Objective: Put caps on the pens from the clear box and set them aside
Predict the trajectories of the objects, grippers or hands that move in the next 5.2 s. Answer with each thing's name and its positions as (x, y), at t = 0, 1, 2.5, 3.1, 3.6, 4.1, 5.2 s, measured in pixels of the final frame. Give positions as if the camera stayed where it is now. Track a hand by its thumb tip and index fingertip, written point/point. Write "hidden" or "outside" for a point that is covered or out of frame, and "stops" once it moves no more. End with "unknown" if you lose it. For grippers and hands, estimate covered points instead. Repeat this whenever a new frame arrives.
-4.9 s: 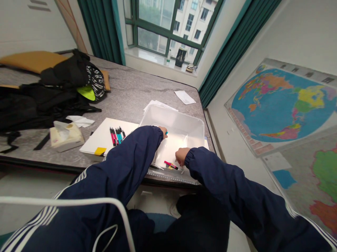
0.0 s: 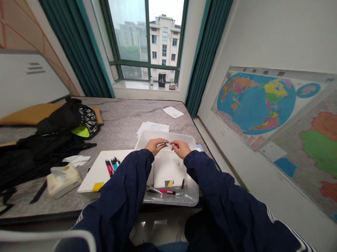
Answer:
teal pen barrel: (164, 144) (163, 139) (160, 135) (157, 134) (158, 134) (160, 136) (158, 133)
left hand: (167, 145)/(169, 142) (164, 141)/(167, 139) (161, 132)/(161, 133) (159, 132)/(159, 133) (161, 134)/(159, 134) (163, 135)/(161, 135) (162, 132)/(158, 133)
right hand: (173, 146)/(170, 144) (175, 149)/(170, 149) (172, 145)/(169, 144) (161, 142)/(158, 144) (159, 145)/(159, 143) (159, 146)/(162, 144) (162, 150)/(163, 149)

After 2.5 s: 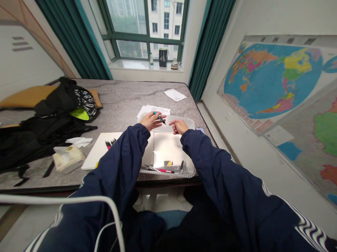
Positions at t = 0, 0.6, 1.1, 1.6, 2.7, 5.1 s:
teal pen barrel: (158, 116) (155, 115) (157, 115) (159, 117) (156, 114) (161, 123)
left hand: (160, 112)/(160, 114) (157, 113)/(157, 114) (160, 114)/(157, 115) (162, 116)/(159, 116) (160, 112)/(157, 113) (164, 124)/(162, 124)
right hand: (172, 126)/(169, 126) (160, 124)/(158, 126) (158, 127)/(158, 125) (158, 127)/(161, 126) (162, 132)/(163, 131) (180, 176)/(179, 173)

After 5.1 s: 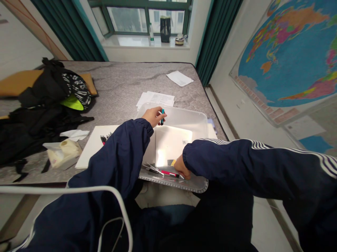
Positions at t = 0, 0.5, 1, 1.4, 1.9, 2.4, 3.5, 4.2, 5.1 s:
teal pen barrel: (163, 115) (159, 107) (155, 105) (157, 109) (155, 106) (153, 104) (158, 112) stops
thin white pen refill: (156, 169) (156, 169) (156, 169) (156, 169) (156, 169) hidden (172, 100) (167, 107) (166, 107)
left hand: (167, 116)/(164, 116) (163, 106)/(162, 108) (164, 108)/(164, 104) (167, 111)/(167, 108) (163, 108)/(164, 106) (156, 109)/(160, 109) (160, 114)/(168, 115) (162, 116)/(165, 121) (168, 113)/(165, 118)
right hand: (186, 178)/(185, 175) (161, 132)/(162, 132) (167, 109)/(173, 111) (166, 109)/(170, 112) (161, 115)/(162, 123) (148, 165)/(148, 160) (180, 93)/(183, 95) (165, 108)/(166, 107) (165, 107)/(169, 105)

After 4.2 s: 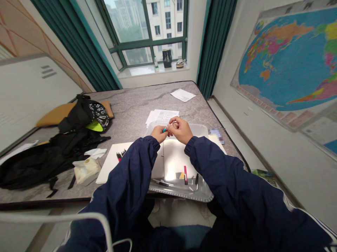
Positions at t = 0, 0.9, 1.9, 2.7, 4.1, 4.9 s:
teal pen barrel: (164, 130) (165, 130) hidden hidden hidden (159, 121)
black pen grip section: (163, 183) (163, 183) (163, 183) hidden (171, 127) (167, 120)
left hand: (167, 132)/(170, 136) (172, 129)/(170, 134) (164, 121)/(165, 129) (164, 122)/(167, 128) (170, 125)/(171, 129) (167, 120)/(167, 120)
right hand: (168, 126)/(170, 125) (169, 125)/(172, 123) (164, 180)/(162, 176) (168, 186)/(163, 183) (170, 120)/(172, 122) (172, 122)/(171, 119)

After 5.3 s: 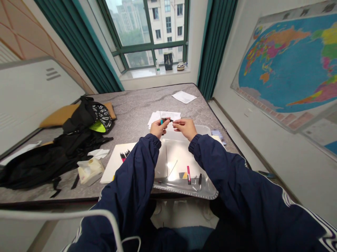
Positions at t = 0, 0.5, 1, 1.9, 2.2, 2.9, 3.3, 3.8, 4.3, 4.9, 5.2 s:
teal pen barrel: (162, 122) (163, 122) (162, 122) (165, 130) (166, 132) (168, 132) (167, 135) (169, 139) stops
black pen grip section: (171, 120) (171, 121) (170, 121) (169, 121) (170, 124) (174, 128) (180, 121) (180, 121) (181, 121) (180, 122) (176, 125)
left hand: (171, 121)/(170, 119) (172, 122)/(171, 120) (170, 121)/(170, 121) (172, 122)/(170, 125) (172, 122)/(171, 127) (174, 126)/(176, 130) (176, 127)/(178, 131) (179, 134)/(181, 138) stops
right hand: (172, 124)/(174, 123) (174, 124)/(175, 123) (173, 126)/(173, 118) (171, 127)/(172, 124) (170, 129)/(173, 126) (175, 123)/(174, 124) (182, 119)/(182, 119) (182, 119)/(182, 119) (183, 117)/(185, 117) (183, 116)/(184, 116) (177, 119)/(178, 118)

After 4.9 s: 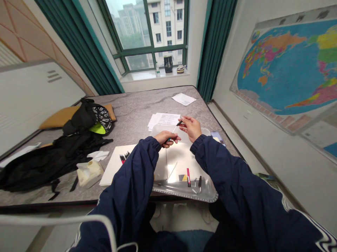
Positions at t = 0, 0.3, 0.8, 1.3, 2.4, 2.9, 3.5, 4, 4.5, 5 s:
teal pen barrel: (168, 141) (169, 140) (170, 133) (170, 134) (168, 132) (169, 133) (168, 133) (163, 131) (167, 134) (161, 128)
black pen grip section: (180, 124) (175, 127) (173, 130) (174, 131) (173, 129) (172, 132) (171, 131) (158, 119) (163, 121) (153, 117)
left hand: (178, 134)/(179, 140) (178, 133)/(179, 138) (177, 134)/(175, 136) (176, 135)/(175, 134) (173, 133)/(174, 132) (174, 134)/(174, 134) (173, 134)/(173, 133) (163, 120)/(169, 125) (166, 122)/(173, 128) (157, 117)/(164, 118)
right hand: (182, 118)/(183, 118) (176, 121)/(177, 121) (173, 125)/(177, 126) (173, 124)/(179, 133) (172, 130)/(172, 128) (172, 130)/(174, 131) (172, 130)/(174, 131) (175, 123)/(174, 126) (170, 130)/(170, 127) (172, 128)/(173, 128)

